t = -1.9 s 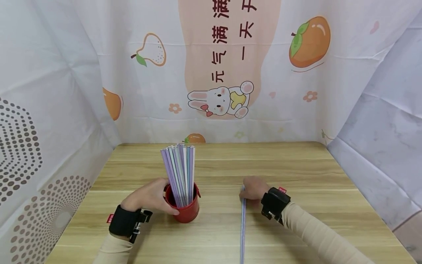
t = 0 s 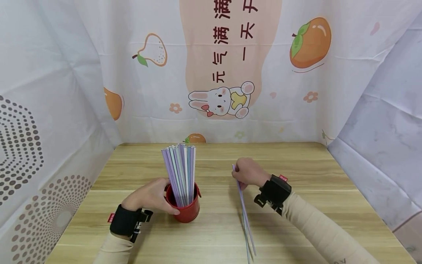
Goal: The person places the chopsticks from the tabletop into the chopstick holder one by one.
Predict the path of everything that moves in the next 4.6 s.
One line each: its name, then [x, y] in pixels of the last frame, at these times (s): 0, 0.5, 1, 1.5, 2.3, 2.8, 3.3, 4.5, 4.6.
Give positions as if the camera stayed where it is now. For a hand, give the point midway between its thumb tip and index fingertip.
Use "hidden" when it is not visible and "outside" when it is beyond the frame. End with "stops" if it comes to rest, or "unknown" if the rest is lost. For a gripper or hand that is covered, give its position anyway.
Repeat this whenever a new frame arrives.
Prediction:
purple chopstick: [244, 210] [235, 206] [215, 184] [196, 155] [186, 174] [183, 177] [183, 177] hidden hidden
right hand: [239, 180] [226, 173] [208, 155] [198, 126] [184, 153] [180, 164] [181, 164] [226, 180] [235, 186]

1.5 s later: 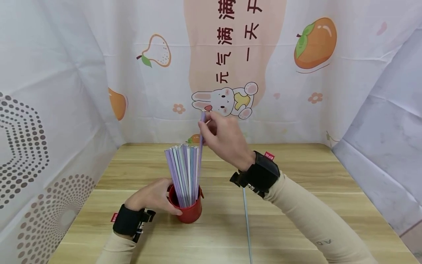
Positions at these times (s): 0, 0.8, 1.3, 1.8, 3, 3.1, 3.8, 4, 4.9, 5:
purple chopstick: [200, 156] [189, 175] [186, 178] [186, 178] hidden hidden hidden hidden hidden hidden
right hand: [201, 127] [187, 154] [183, 165] [184, 165] [229, 181] [238, 187] [251, 193] [250, 194] [246, 198] [246, 198]

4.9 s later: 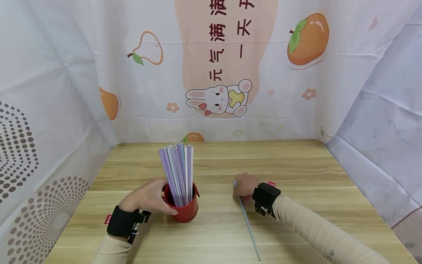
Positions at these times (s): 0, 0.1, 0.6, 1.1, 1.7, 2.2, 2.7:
light blue chopstick: [247, 219] [247, 219] [243, 215] [226, 192] [196, 155] [185, 164] [182, 174]
right hand: [243, 196] [242, 195] [239, 190] [224, 167] [201, 132] [187, 144] [183, 158]

